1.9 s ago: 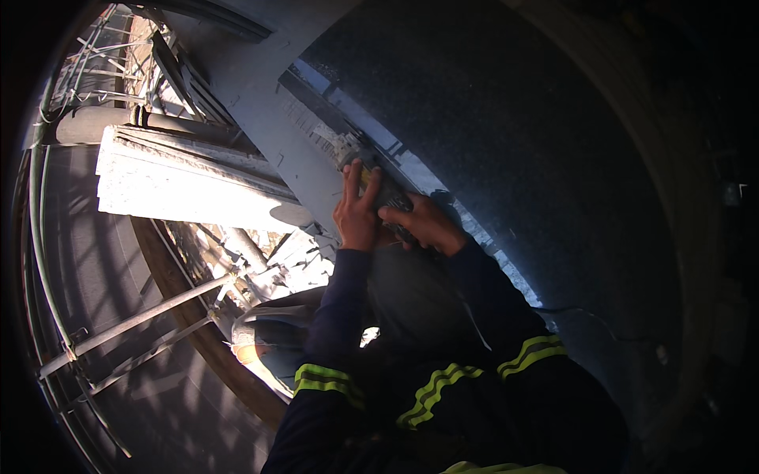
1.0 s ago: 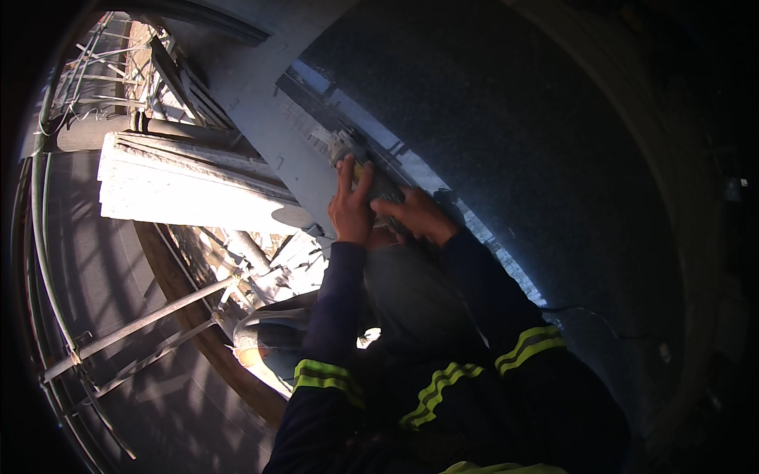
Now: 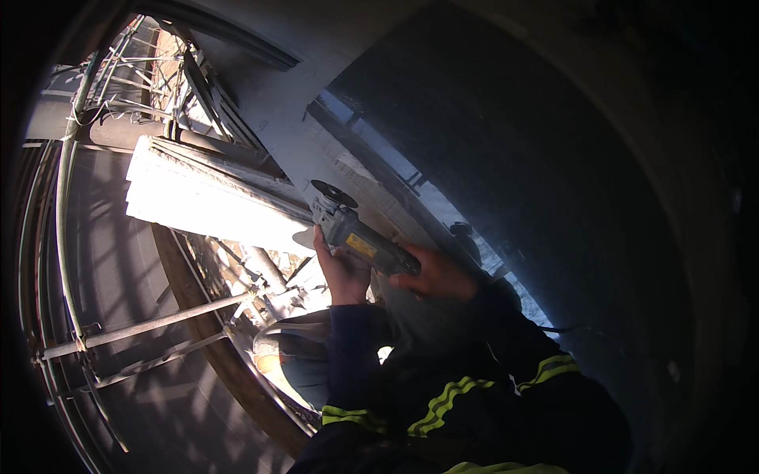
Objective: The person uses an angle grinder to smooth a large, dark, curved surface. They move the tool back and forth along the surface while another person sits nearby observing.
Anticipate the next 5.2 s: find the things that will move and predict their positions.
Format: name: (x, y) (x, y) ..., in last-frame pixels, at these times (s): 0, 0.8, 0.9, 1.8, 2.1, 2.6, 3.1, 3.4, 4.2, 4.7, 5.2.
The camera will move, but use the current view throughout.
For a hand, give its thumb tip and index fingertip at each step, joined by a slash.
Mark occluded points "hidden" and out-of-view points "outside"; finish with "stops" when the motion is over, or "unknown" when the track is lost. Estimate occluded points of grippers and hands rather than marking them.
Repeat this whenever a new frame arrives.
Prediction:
gray angle grinder with yellow label: (359, 241) (377, 220) (383, 215) (367, 199) (339, 186) (293, 171) (307, 158) (311, 147) (331, 125) (337, 126) (348, 122)
left hand: (315, 229)/(346, 215) (333, 219)/(375, 207) (348, 210)/(384, 200) (371, 192)/(386, 187) (351, 175)/(362, 183) (311, 169)/(317, 169) (321, 154)/(326, 160) (322, 136)/(330, 146) (349, 123)/(353, 127) (353, 121)/(357, 125) (369, 119)/(368, 122)
right hand: (393, 280)/(392, 251) (401, 267)/(400, 247) (403, 259)/(403, 240) (382, 251)/(391, 214) (363, 244)/(369, 196) (338, 232)/(343, 190) (344, 222)/(348, 178) (341, 216)/(350, 169) (353, 201)/(365, 155) (358, 199)/(371, 151) (364, 195)/(378, 145)

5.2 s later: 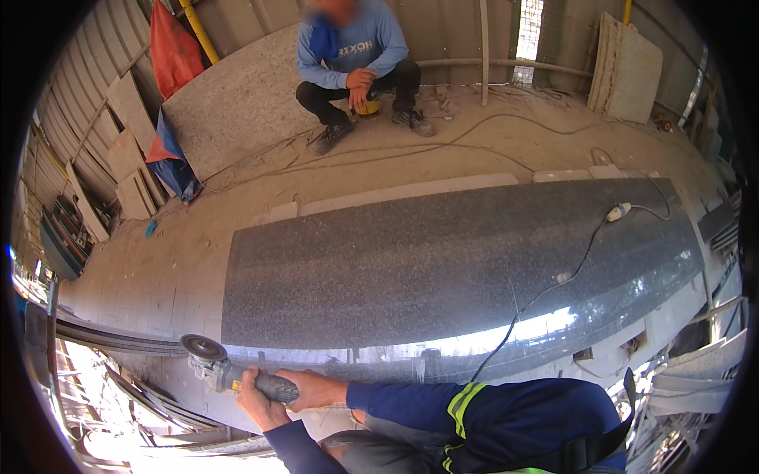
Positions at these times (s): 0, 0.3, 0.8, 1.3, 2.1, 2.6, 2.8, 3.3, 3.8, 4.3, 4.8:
right hand: (289, 412)/(271, 377) (291, 405)/(274, 373) (292, 404)/(283, 372) (293, 406)/(282, 377) (292, 413)/(279, 379) (367, 277)/(331, 243) (432, 296)/(491, 161) (359, 342)/(329, 308) (322, 420)/(307, 382) (288, 421)/(285, 388) (296, 416)/(287, 387)

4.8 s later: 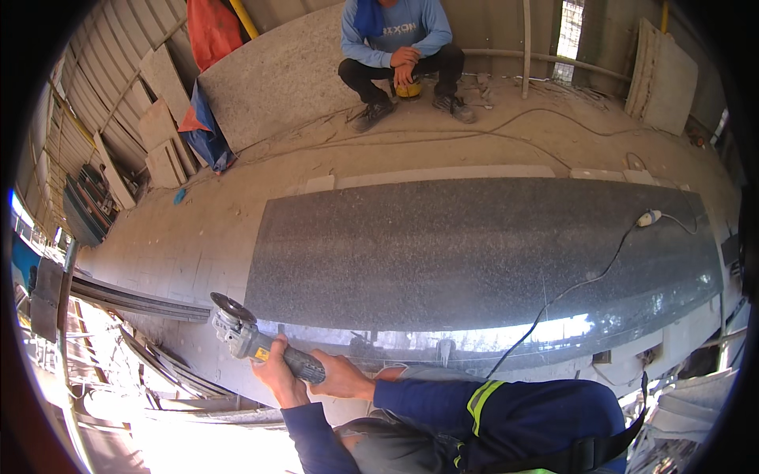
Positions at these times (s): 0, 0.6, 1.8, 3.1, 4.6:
left hand: (280, 338)/(268, 335) (277, 341)/(265, 338) (268, 341)/(261, 338) (232, 356)/(249, 334) (279, 336)/(272, 333)

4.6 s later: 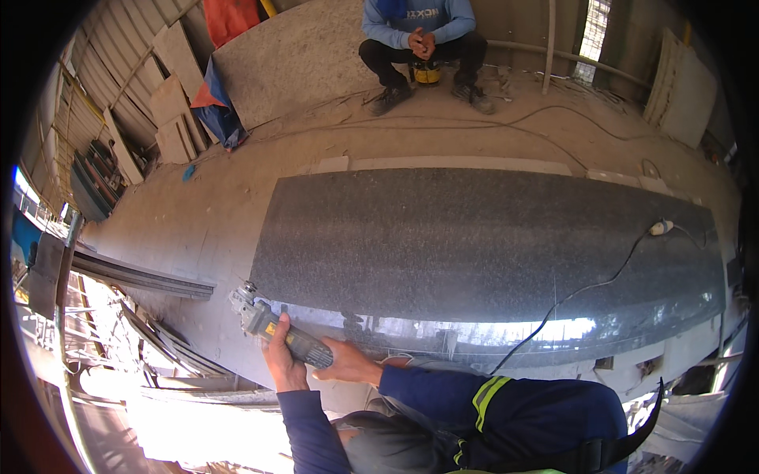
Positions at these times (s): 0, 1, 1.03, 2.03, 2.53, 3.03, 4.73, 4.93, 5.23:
gray angle grinder with yellow label: (280, 329) (275, 336) (275, 336) (266, 339) stops
left hand: (284, 318)/(276, 314) (283, 328)/(272, 323) (282, 328)/(272, 323) (271, 332)/(266, 328) stops

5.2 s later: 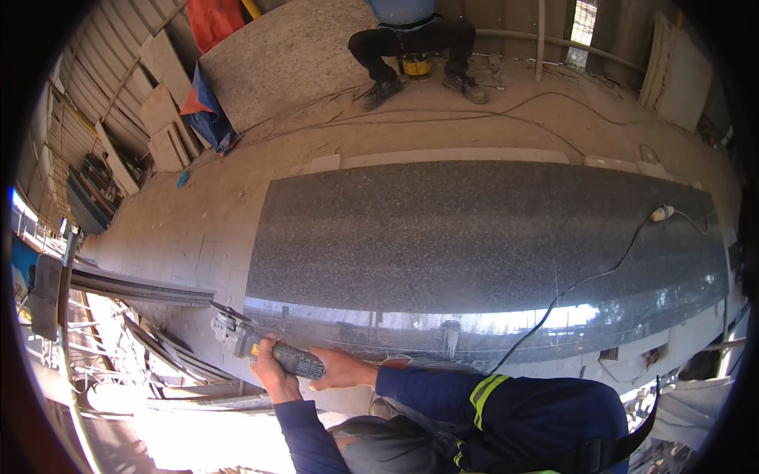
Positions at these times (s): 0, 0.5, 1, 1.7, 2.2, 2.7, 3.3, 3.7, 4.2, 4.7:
gray angle grinder with yellow label: (266, 346) (266, 346) (266, 347) (265, 348) (266, 352) (263, 352) (272, 368) (274, 373) (284, 401) (287, 392)
left hand: (270, 338)/(266, 335) (271, 337)/(268, 335) (270, 338)/(267, 336) (269, 340)/(269, 338) (271, 344)/(271, 342) (270, 344)/(261, 338) (220, 371)/(246, 361) (231, 374)/(261, 363) (242, 409)/(271, 398) (245, 401)/(276, 385)
right hand: (315, 387)/(311, 362) (314, 385)/(311, 360) (315, 387)/(312, 361) (314, 387)/(311, 363) (315, 391)/(312, 365) (309, 392)/(303, 358) (322, 398)/(311, 367) (325, 404)/(311, 372) (337, 424)/(319, 398) (336, 416)/(322, 388)

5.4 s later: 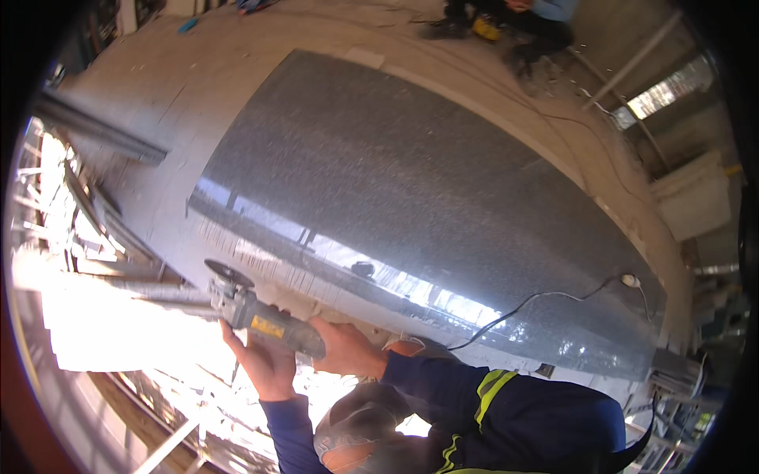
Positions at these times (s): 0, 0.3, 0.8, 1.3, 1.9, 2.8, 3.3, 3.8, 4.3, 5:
gray angle grinder with yellow label: (268, 322) (269, 348) (184, 402) (263, 350) (342, 277) (315, 317) (313, 288) (293, 274) stops
black power cord: (536, 295) (536, 295) (462, 298) (512, 326) hidden hidden hidden hidden hidden hidden
left hand: (224, 325)/(258, 303) (276, 336)/(278, 333) (172, 388)/(177, 381) (270, 331)/(265, 327) (362, 270)/(350, 259) (266, 318)/(290, 296) (292, 298)/(312, 282) (277, 280)/(291, 265) stops
right hand: (317, 362)/(312, 327) (328, 381)/(307, 336) (475, 308)/(473, 306) (598, 314)/(594, 300) (385, 338)/(376, 286) (362, 354)/(356, 317) (354, 326)/(351, 297) (331, 312)/(333, 284) stops

